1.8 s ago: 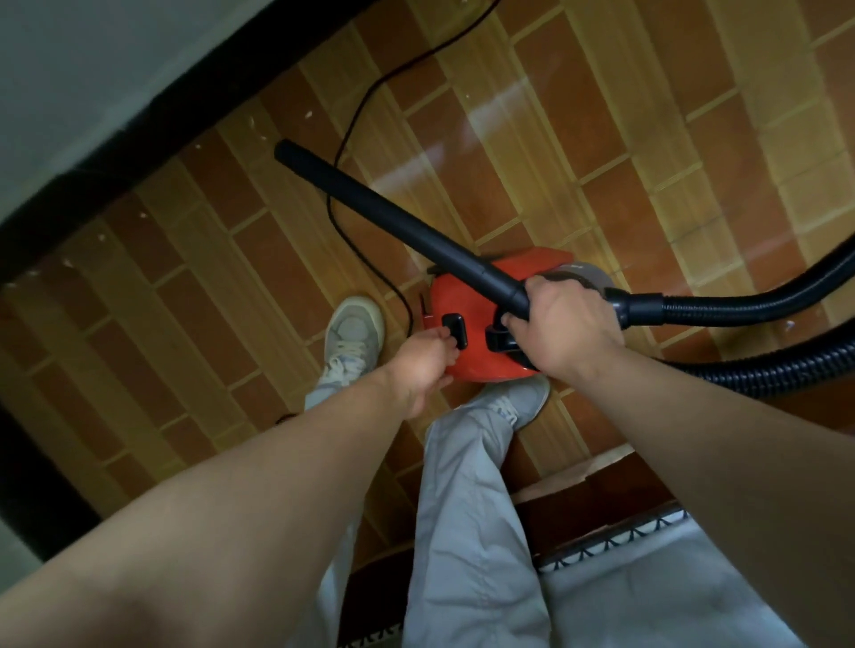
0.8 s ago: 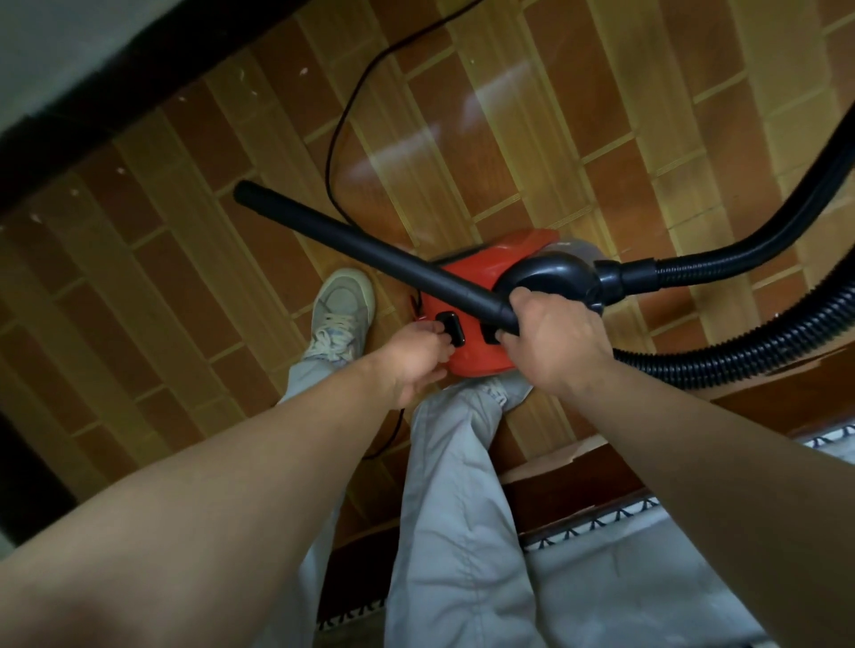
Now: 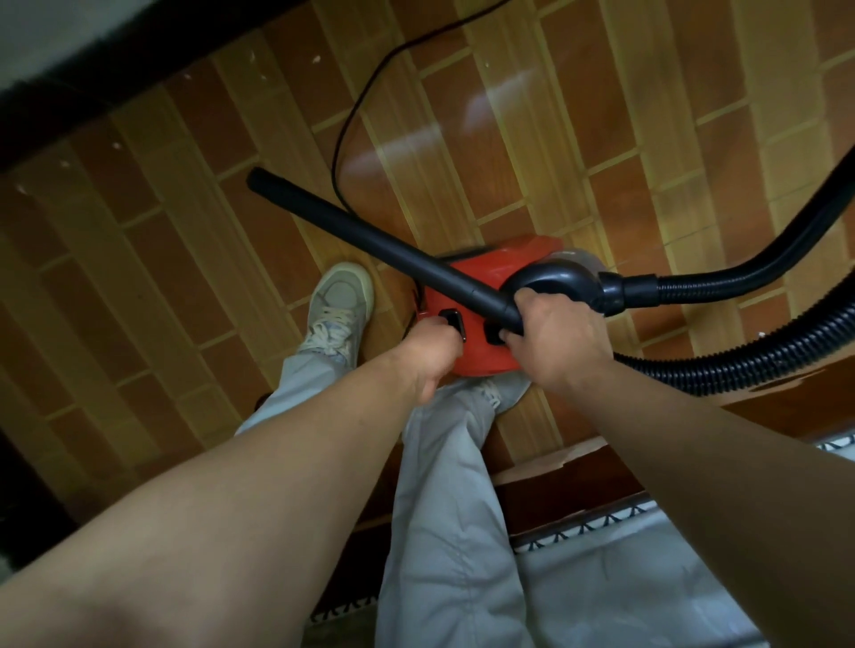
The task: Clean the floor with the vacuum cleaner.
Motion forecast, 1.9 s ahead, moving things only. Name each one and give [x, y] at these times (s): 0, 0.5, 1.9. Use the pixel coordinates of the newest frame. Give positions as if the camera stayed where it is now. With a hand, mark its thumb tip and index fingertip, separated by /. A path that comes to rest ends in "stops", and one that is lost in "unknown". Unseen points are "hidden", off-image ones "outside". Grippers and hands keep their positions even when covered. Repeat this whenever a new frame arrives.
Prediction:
black vacuum wand with hose: [387, 249] [313, 211] outside
left hand: [454, 357]/[470, 339] [366, 263]/[373, 260] outside
right hand: [504, 327]/[521, 317] [457, 299]/[477, 287] outside/[35, 247]

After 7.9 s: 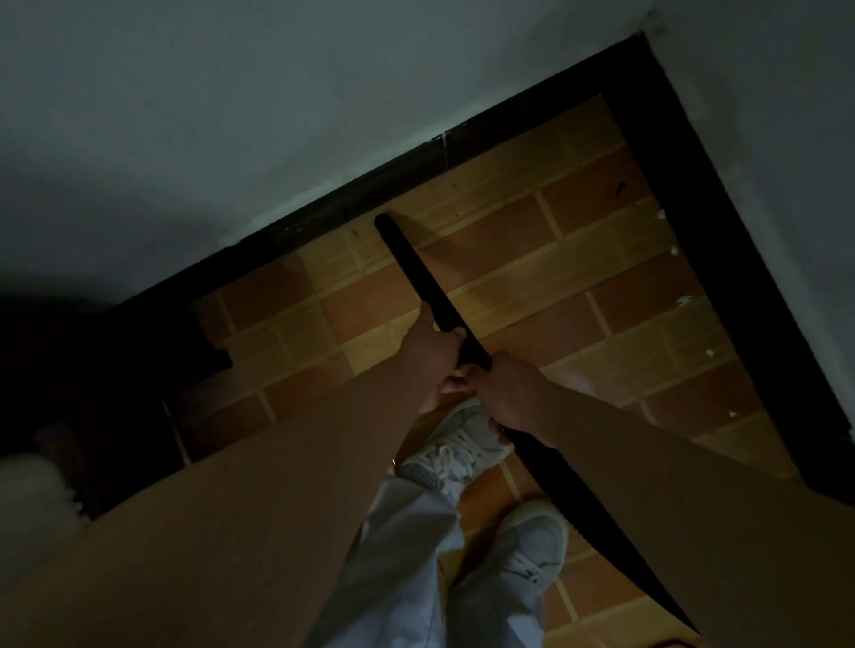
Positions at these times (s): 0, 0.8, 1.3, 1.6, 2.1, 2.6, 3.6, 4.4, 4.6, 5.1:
black vacuum wand with hose: [430, 291] [422, 302] [497, 276] [475, 283] [384, 328] [304, 369] [268, 366] [376, 329] [365, 334] [423, 310]
left hand: [462, 334]/[427, 297] [449, 349]/[418, 309] [515, 320]/[485, 280] unknown
right hand: [465, 369]/[469, 383] [451, 385]/[456, 399] unknown

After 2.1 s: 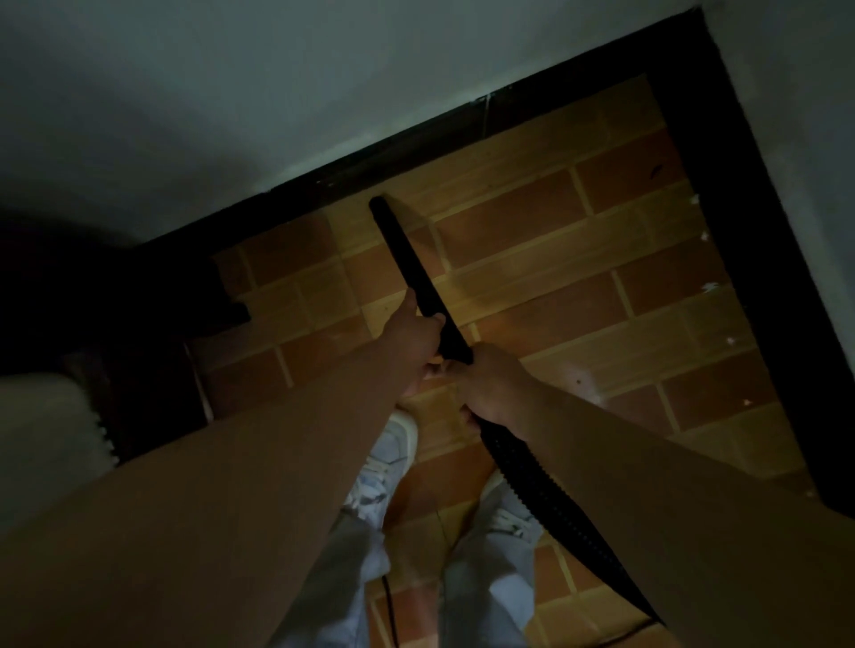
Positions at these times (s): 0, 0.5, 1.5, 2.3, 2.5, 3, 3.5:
black vacuum wand with hose: [419, 281] [335, 316] [298, 312] [411, 282] [400, 286] [461, 265] [517, 246]
left hand: [442, 318]/[414, 282] [361, 350]/[357, 326] [324, 339]/[315, 317] [425, 319]/[409, 286] [420, 322]/[400, 293] [472, 320]/[448, 283] [519, 299]/[504, 259]
right hand: [442, 359]/[446, 371] [373, 383]/[386, 389] [336, 371]/[349, 377] [431, 362]/[438, 367] [430, 363]/[436, 367] [471, 353]/[475, 356] [523, 328]/[522, 335]

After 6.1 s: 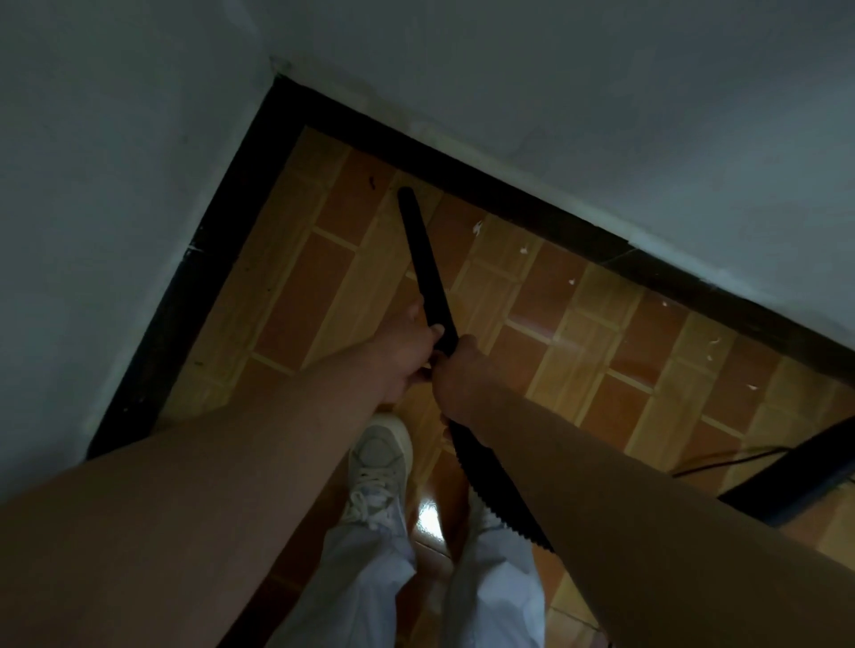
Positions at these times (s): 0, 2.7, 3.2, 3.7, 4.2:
black vacuum wand with hose: [427, 274] [489, 300] [417, 255] [420, 253] [521, 331]
left hand: [442, 327]/[429, 293] [512, 355]/[482, 319] [441, 305]/[421, 276] [442, 305]/[422, 274] [531, 397]/[512, 352]
right hand: [442, 362]/[448, 363] [501, 391]/[508, 373] unknown

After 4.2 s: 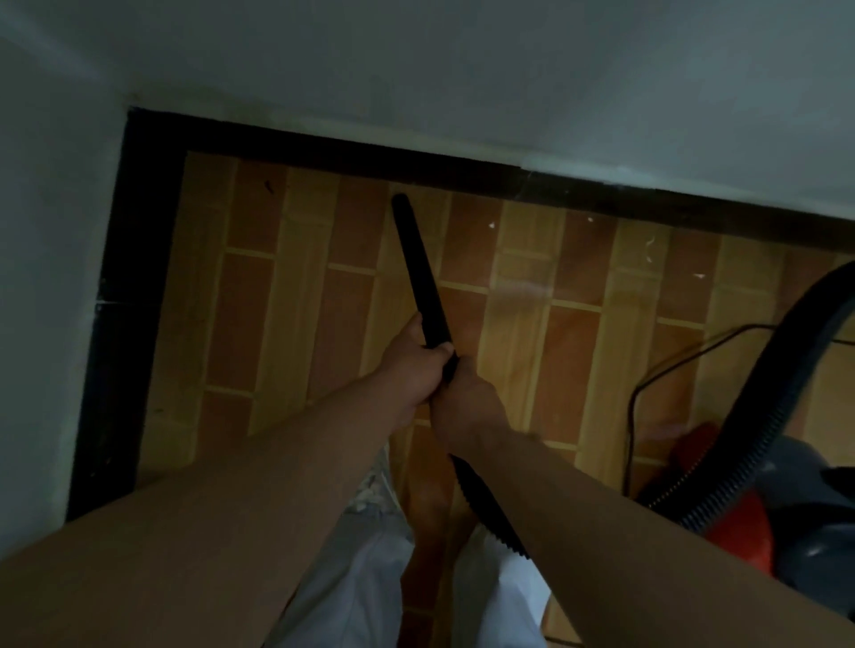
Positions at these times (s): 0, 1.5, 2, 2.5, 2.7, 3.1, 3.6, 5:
black vacuum wand with hose: [423, 285] [563, 327] [612, 334] [612, 334] [609, 335] [629, 348] [688, 354] [739, 358]
left hand: [451, 346]/[427, 308] [569, 391]/[541, 346] [607, 390]/[582, 346] [608, 394]/[586, 348] [608, 395]/[588, 349] [613, 407]/[599, 355] [670, 413]/[653, 363] [730, 423]/[708, 378]

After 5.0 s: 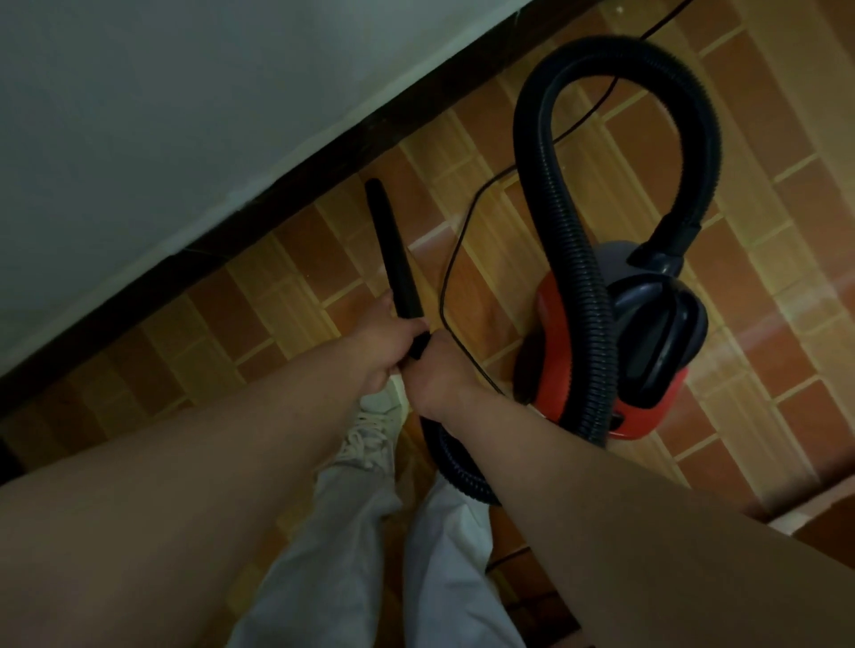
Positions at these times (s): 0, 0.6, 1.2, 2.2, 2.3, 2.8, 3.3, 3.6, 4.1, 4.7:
black vacuum wand with hose: [398, 267] [394, 249] [407, 248] [459, 261] [463, 269] [473, 254] [460, 211] [435, 226] [446, 201] [514, 176]
red canister vacuum body: [615, 341] [615, 341] [615, 343] [614, 522] [609, 524] [618, 483] stops
left hand: [430, 321]/[411, 292] [412, 308]/[397, 275] [421, 313]/[406, 277] [453, 334]/[446, 294] [454, 341]/[446, 296] [468, 328]/[460, 283] [470, 291]/[462, 244] [451, 288]/[435, 253] [468, 253]/[461, 232] [544, 225]/[513, 201]
right hand: [401, 360]/[415, 349] [693, 232]/[702, 229] [669, 293]/[671, 309] [676, 514]/[682, 537] [666, 518]/[671, 539] [774, 464]/[790, 475] [501, 249]/[506, 255] [438, 304]/[419, 326] [442, 289]/[456, 294] [533, 255]/[531, 266]

